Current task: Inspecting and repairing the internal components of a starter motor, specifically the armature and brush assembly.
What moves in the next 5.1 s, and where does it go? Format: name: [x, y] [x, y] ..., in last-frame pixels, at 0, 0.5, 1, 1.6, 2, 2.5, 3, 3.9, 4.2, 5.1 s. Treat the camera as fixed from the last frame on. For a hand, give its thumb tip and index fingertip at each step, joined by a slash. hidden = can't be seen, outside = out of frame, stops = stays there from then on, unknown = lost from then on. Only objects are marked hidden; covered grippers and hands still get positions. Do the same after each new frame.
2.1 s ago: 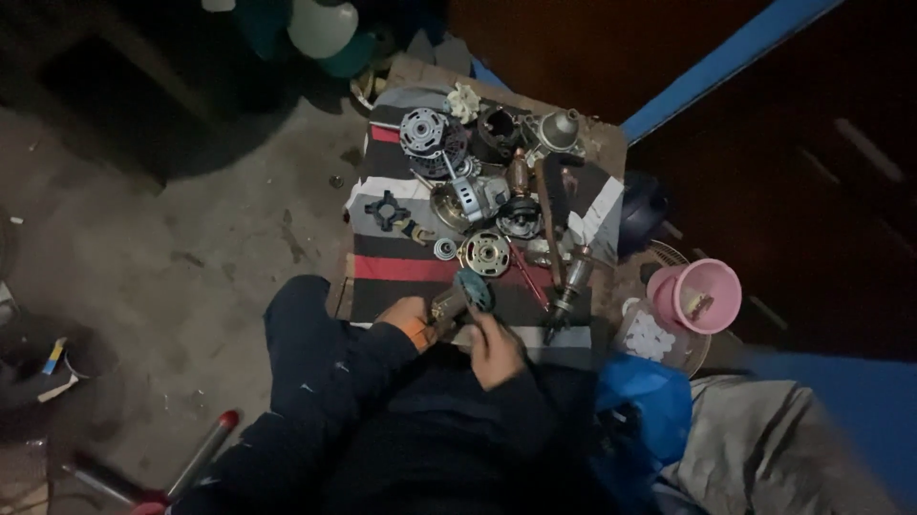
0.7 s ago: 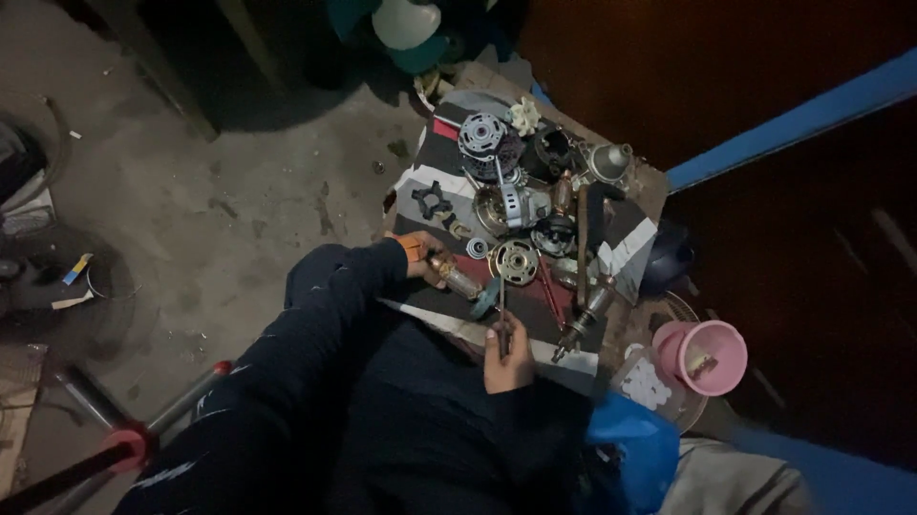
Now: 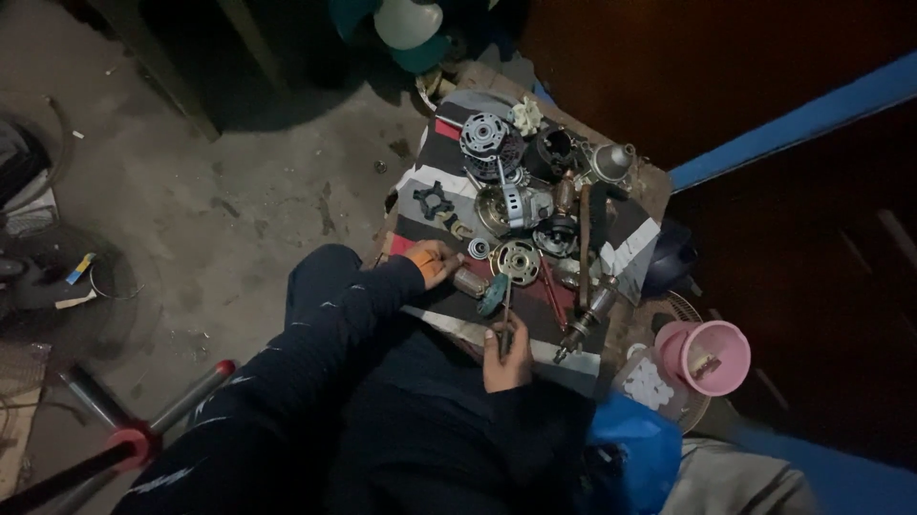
motor armature with teal fan: [471, 283] [474, 293] [471, 302] [469, 313] [481, 304] stops
thin metal file: [506, 316] [602, 302] [566, 333] [523, 369] [532, 354] [543, 334] [553, 315] [487, 328] [488, 326] [490, 321]
wooden-handled wire brush: [587, 237] [587, 237] [607, 218] [505, 304] [559, 258] [602, 226] [593, 231] stops
left hand: [456, 266]/[447, 264] [459, 304]/[463, 272] [459, 325]/[447, 304] [454, 329]/[447, 322] [470, 327]/[454, 314] [467, 323]/[451, 319] [470, 328]/[449, 322] [456, 330]/[449, 315] stops
right hand: [489, 333]/[508, 314] [583, 299]/[605, 307] [586, 266]/[603, 264] [488, 364]/[504, 365] [541, 322]/[548, 328] [576, 291]/[583, 288] [540, 302]/[549, 305] [493, 353]/[490, 329] stops

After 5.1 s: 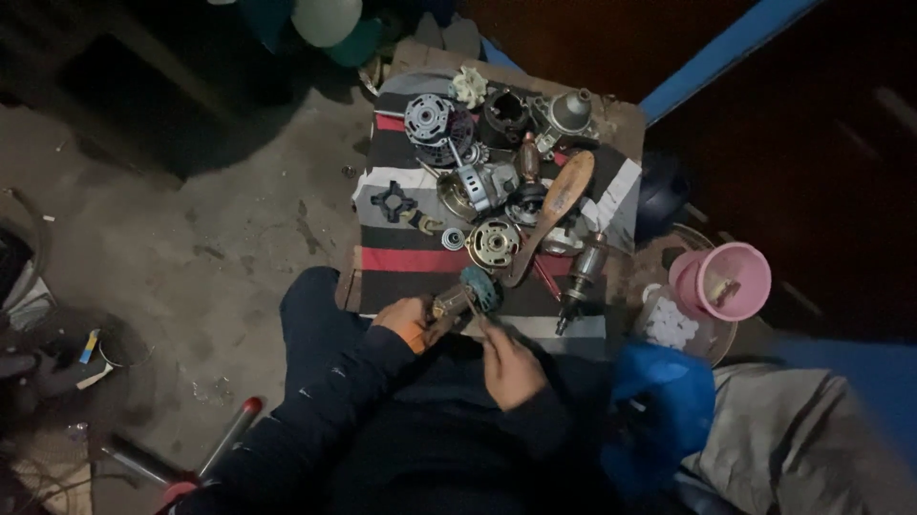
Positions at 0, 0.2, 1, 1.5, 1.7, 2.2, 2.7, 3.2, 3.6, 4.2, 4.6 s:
thin metal file: [477, 316] [472, 302] [472, 321] [472, 305] [461, 312] [466, 300] [476, 296] [472, 315] [465, 296] [460, 316] [465, 316]
left hand: [442, 336]/[432, 322] [435, 330]/[431, 318] [445, 330]/[430, 323] [455, 331]/[434, 325] [448, 325]/[430, 326] [446, 325]/[429, 324] [441, 309]/[432, 319] [439, 316]/[429, 315] [447, 317]/[428, 315] [429, 322]/[425, 320] [433, 326]/[425, 325]
right hand: [488, 345]/[480, 326] [485, 332]/[478, 315] [486, 345]/[477, 327] [480, 339]/[474, 317] [476, 347]/[469, 323] [476, 337]/[473, 318] [484, 335]/[479, 314] [476, 337]/[469, 321] [474, 331]/[468, 309] [475, 346]/[464, 326] [476, 342]/[470, 329]

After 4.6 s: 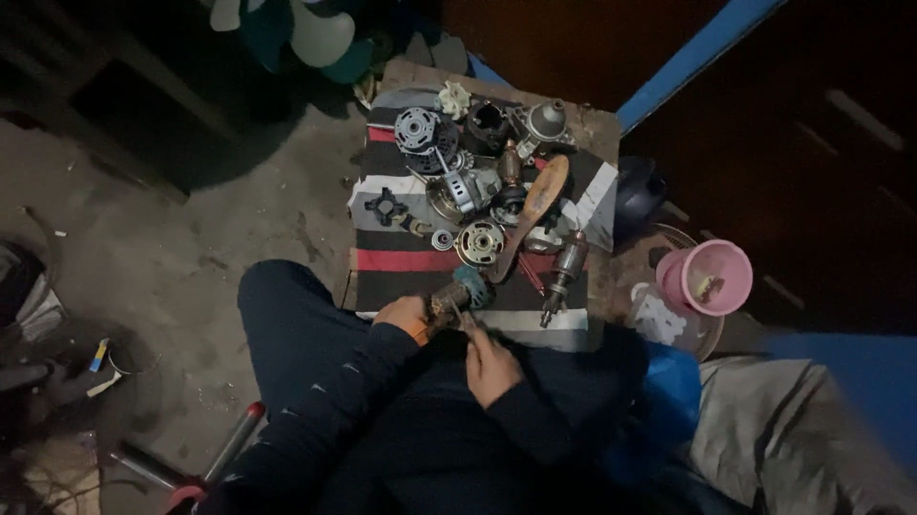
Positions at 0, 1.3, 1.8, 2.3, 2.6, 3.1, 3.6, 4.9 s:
left hand: [431, 328]/[423, 327] [430, 336]/[423, 335] [431, 340]/[423, 338] [431, 335]/[429, 317] [432, 323]/[422, 315] [437, 315]/[435, 291] [412, 285]/[417, 292] [443, 313]/[431, 290]
right hand: [473, 342]/[467, 330] [475, 337]/[473, 324] [471, 351]/[469, 334] [475, 355]/[473, 334] [472, 340]/[468, 329] [474, 336]/[472, 317] [478, 334]/[474, 319] [473, 340]/[477, 312]

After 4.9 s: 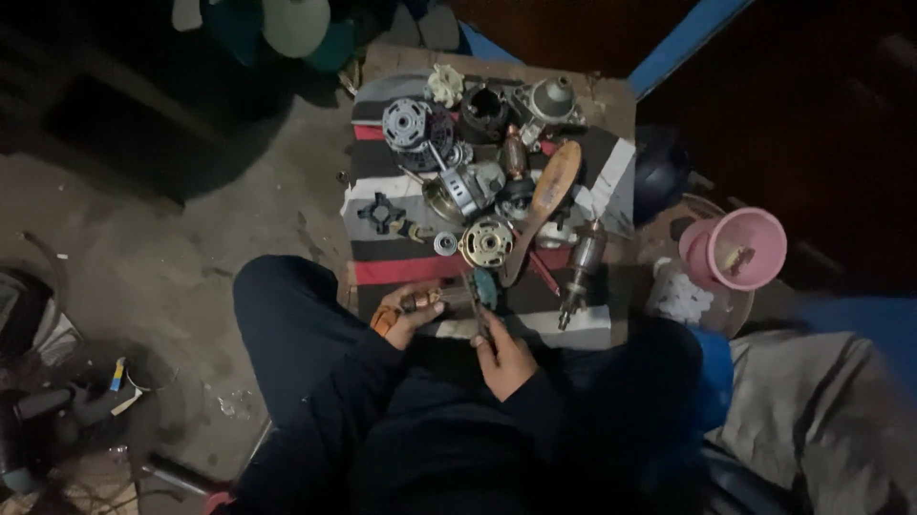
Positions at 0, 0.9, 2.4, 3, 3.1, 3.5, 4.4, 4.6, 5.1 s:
thin metal file: [476, 306] [470, 310] [466, 309] [476, 285] [465, 305] [476, 302] [477, 295] [465, 301] [484, 288]

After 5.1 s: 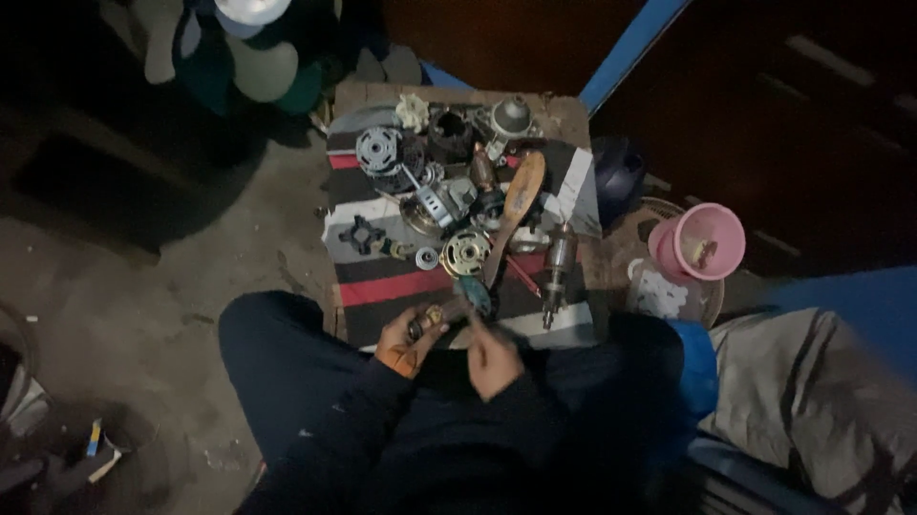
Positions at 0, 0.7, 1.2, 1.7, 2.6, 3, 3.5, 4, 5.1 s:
thin metal file: [467, 306] [460, 322] [466, 309] [466, 324] [469, 323] [455, 321] [458, 305] stops
right hand: [471, 351]/[469, 330] [470, 363]/[468, 332] [474, 353]/[470, 336] [474, 363]/[467, 330] [479, 368]/[476, 337] [464, 362]/[462, 329] [465, 346]/[461, 316] stops

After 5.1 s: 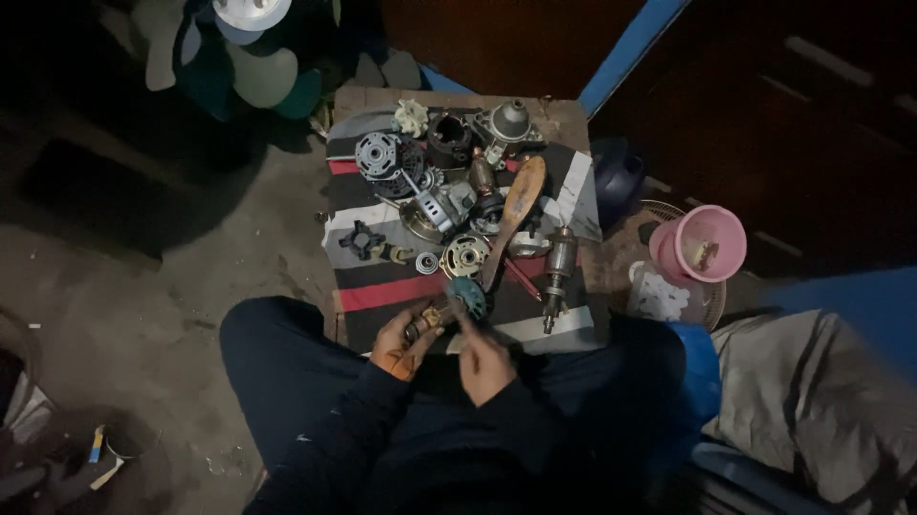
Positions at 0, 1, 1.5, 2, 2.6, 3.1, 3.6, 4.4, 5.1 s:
thin metal file: [457, 308] [455, 305] [448, 322] [457, 308] [445, 322] [445, 318] [454, 319] [456, 329] [466, 312]

